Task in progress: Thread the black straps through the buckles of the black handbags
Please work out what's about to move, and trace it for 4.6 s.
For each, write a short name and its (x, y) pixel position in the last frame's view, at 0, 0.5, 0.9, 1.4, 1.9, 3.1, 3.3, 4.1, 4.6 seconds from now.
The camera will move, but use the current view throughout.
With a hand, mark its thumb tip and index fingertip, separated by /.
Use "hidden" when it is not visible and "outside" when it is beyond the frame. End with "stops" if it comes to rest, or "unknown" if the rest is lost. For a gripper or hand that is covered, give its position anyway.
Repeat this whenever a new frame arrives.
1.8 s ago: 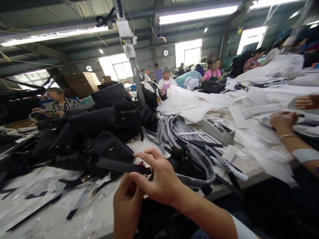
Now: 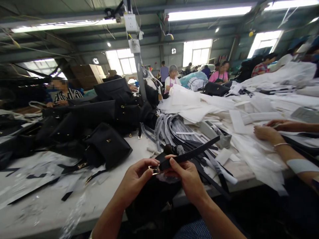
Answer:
black handbag with gold hardware: (152, 194) (153, 197) (155, 198) (158, 199) (157, 198) (150, 206) (149, 206) (150, 199) (148, 199)
black strap in clear plastic sleeve: (179, 158) (180, 163) (181, 165) (182, 168) (180, 167) (186, 161) (189, 152) (182, 170) (166, 179)
left hand: (156, 169)/(159, 165) (155, 178)/(159, 166) (157, 177)/(160, 162) (162, 177)/(163, 165) (157, 177)/(154, 177) (160, 180)/(157, 171) (158, 177)/(158, 172) (154, 182)/(152, 173) (155, 186)/(150, 165)
right hand: (171, 159)/(165, 158) (171, 164)/(166, 162) (172, 166)/(166, 163) (167, 172)/(162, 167) (169, 169)/(163, 166) (159, 178)/(152, 172) (169, 166)/(164, 162) (196, 154)/(196, 164) (166, 165)/(175, 177)

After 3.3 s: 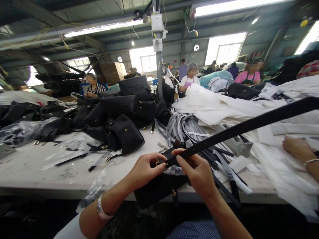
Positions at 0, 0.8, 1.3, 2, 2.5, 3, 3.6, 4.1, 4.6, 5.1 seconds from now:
black handbag with gold hardware: (157, 186) (159, 181) (157, 180) (154, 181) (155, 179) (156, 174) stops
black strap in clear plastic sleeve: (199, 148) (190, 163) (175, 168) (169, 166) (161, 163) (154, 154) (178, 158) (183, 159) (183, 155) (181, 153)
left hand: (167, 165)/(168, 162) (163, 169)/(163, 161) (164, 173)/(162, 154) (158, 168)/(158, 151) (122, 159)/(119, 157) unknown
right hand: (178, 156)/(175, 153) (207, 150)/(206, 160) (176, 156)/(183, 168) (162, 171)/(158, 159) (166, 165)/(163, 160) (168, 159)/(164, 149) (191, 124)/(178, 130) (235, 125)/(224, 125) (237, 121)/(229, 127) (158, 164)/(162, 171)

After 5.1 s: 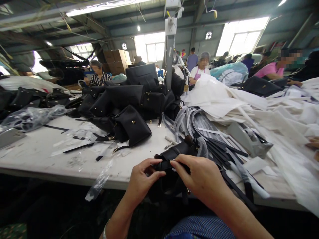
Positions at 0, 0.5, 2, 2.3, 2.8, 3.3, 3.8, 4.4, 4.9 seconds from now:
black handbag with gold hardware: (170, 173) (171, 174) (172, 174) (173, 174) (170, 174) (171, 173) (179, 179) (186, 180) (177, 172)
black strap in clear plastic sleeve: (199, 151) (199, 151) (200, 152) (203, 152) (200, 151) (203, 148) (220, 146) (216, 140) (201, 121)
left hand: (165, 172)/(162, 163) (169, 174)/(168, 165) (168, 170)/(168, 161) (165, 166)/(164, 159) (128, 169)/(123, 166) (123, 172)/(119, 170) (182, 152)/(182, 148) (188, 155)/(181, 156) (182, 141)/(180, 143)
right hand: (173, 162)/(177, 169) (172, 164)/(179, 174) (170, 164)/(173, 165) (171, 161)/(167, 161) (177, 148)/(169, 150) (184, 145)/(176, 130) (190, 147)/(182, 133) (220, 135)/(201, 136) (188, 131)/(183, 130)

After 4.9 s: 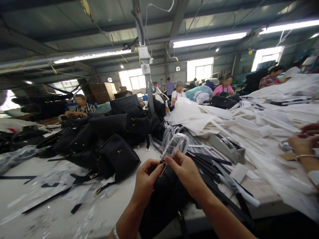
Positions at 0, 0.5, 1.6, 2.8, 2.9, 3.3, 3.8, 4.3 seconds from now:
black handbag with gold hardware: (164, 202) (164, 204) (163, 210) (177, 212) (178, 213) (175, 216) (176, 203) (176, 201)
black strap in clear plastic sleeve: (177, 143) (180, 144) (181, 144) (172, 143) (172, 142) (169, 145) (171, 141) (155, 141)
left hand: (165, 165)/(164, 167) (167, 165)/(164, 162) (163, 166)/(169, 163) (156, 175)/(159, 174) (154, 178)/(156, 178) (154, 189)/(156, 190) (161, 228)/(166, 202) (169, 185)/(161, 178)
right hand: (167, 155)/(164, 153) (169, 159)/(163, 157) (160, 175)/(161, 162) (158, 180)/(155, 178) (159, 179)/(155, 173) (157, 186)/(157, 175) (178, 224)/(178, 215) (178, 175)/(176, 172)

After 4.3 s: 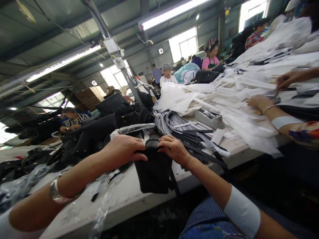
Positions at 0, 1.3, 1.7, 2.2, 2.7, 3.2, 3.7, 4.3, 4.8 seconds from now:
black handbag with gold hardware: (156, 167) (164, 159) (164, 160) (163, 160) (154, 166) (151, 163) (149, 159) (157, 156) (157, 155)
black strap in clear plastic sleeve: (131, 129) (129, 152) (129, 153) (128, 155) (120, 172) (115, 170) (112, 166) (124, 146) (128, 146)
small hand tool with white wrapped handle: hidden hidden hidden hidden (157, 144) (155, 147) (163, 134) (186, 148) (187, 152)
left hand: (147, 158)/(141, 155) (171, 152)/(162, 158) (170, 159)/(161, 161) (169, 160)/(167, 160) (161, 174)/(159, 173) (155, 180)/(153, 176) (154, 168)/(152, 166) (166, 153)/(164, 153) (170, 152)/(169, 152)
right hand: (157, 150)/(156, 148) (173, 161)/(172, 161) (172, 162)/(173, 164) (171, 160)/(173, 158) (176, 149)/(176, 154) (158, 149)/(158, 146) (166, 138)/(165, 138) (174, 151)/(174, 157) (177, 152)/(178, 157)

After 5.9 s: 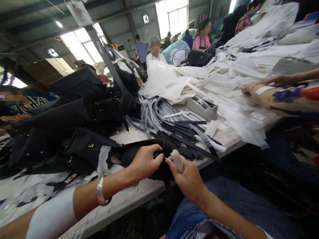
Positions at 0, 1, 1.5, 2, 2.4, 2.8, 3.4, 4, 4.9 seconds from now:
black handbag with gold hardware: (149, 161) (192, 139) outside (186, 49) hidden hidden hidden hidden hidden
black strap in clear plastic sleeve: (103, 161) (141, 132) hidden hidden hidden hidden hidden hidden hidden
small hand tool with white wrapped handle: (177, 161) hidden hidden (198, 161) (175, 152) (175, 153) (174, 152) (174, 153) (174, 150)
black handbag with gold clasp: (89, 149) (89, 149) (89, 149) (89, 149) (89, 149) (90, 151) (122, 149) (144, 150) (146, 144)
left hand: (164, 155)/(165, 156) (180, 90)/(172, 93) (219, 12)/(215, 8) (169, 141)/(171, 137) (130, 144)/(130, 138) (111, 154)/(94, 153) (126, 154)/(126, 158) (133, 174)/(136, 164) (99, 190)/(96, 189)

